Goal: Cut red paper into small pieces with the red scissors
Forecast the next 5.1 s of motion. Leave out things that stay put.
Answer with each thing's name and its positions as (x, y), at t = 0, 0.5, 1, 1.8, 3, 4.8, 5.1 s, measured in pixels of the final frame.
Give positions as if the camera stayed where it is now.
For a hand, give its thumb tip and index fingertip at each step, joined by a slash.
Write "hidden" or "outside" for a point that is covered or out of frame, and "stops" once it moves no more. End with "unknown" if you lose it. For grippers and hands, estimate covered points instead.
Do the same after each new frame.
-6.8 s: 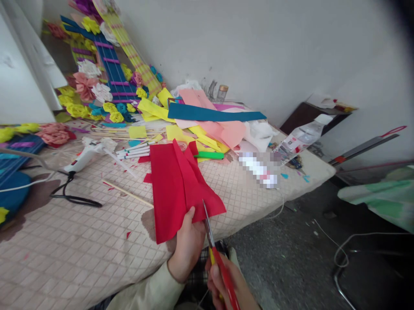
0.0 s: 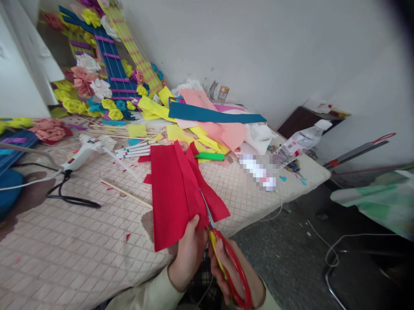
red and yellow scissors: (216, 239) (217, 237) (238, 227) (191, 206) (202, 188) hidden (230, 172)
large red paper sheet: (176, 195) (176, 195) (168, 196) (167, 198) (173, 202) (209, 111) (209, 111)
left hand: (202, 214)/(207, 223) (204, 213)/(208, 215) (188, 214)/(192, 205) (164, 270)/(169, 256) (168, 267)/(183, 251) unknown
right hand: (215, 236)/(207, 255) (216, 235)/(207, 250) (248, 223)/(223, 241) (178, 208)/(183, 208) (183, 184)/(187, 193) unknown

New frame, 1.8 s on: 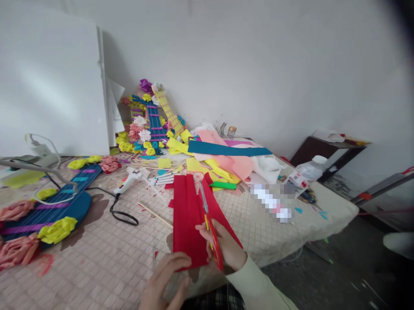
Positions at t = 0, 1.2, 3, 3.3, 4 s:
red and yellow scissors: (210, 227) (217, 209) hidden (242, 200) (241, 206)
large red paper sheet: (189, 220) (194, 222) (221, 148) stops
left hand: (188, 283)/(193, 270) (197, 264)/(206, 257) unknown
right hand: (199, 227)/(202, 230) (204, 206)/(206, 215) unknown

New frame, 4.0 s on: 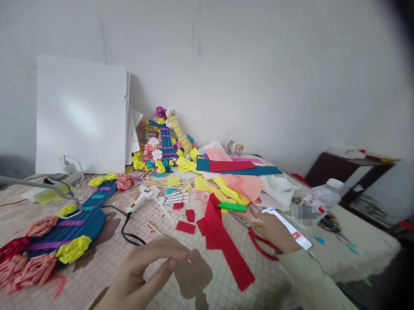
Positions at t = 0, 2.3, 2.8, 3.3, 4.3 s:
red and yellow scissors: (254, 232) (264, 236) (264, 236) (264, 236) (256, 233)
long red paper strip: (224, 241) (219, 275) (219, 277) (219, 276) (210, 251)
right hand: (252, 222)/(249, 219) (215, 222)/(214, 222) (214, 223)/(214, 220) (217, 221)/(217, 217) (261, 241)/(259, 230)

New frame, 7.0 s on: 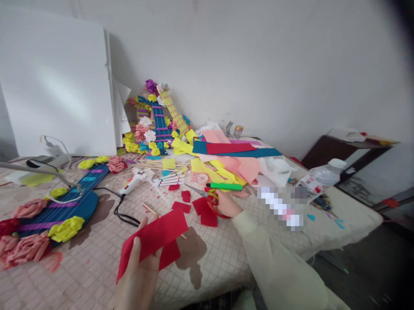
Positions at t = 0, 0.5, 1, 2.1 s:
red and yellow scissors: (210, 199) (224, 195) (232, 204) (230, 223)
long red paper strip: (154, 236) (159, 232) (163, 225) (178, 226)
small notched red paper piece: (206, 211) (206, 211) (208, 205) (210, 199)
left hand: (138, 232)/(143, 219) (147, 226)/(151, 212) (150, 222)/(154, 207) (171, 221)/(171, 206)
right hand: (215, 206)/(215, 200) (212, 206)/(219, 201) (217, 208)/(226, 204) (210, 215)/(216, 223)

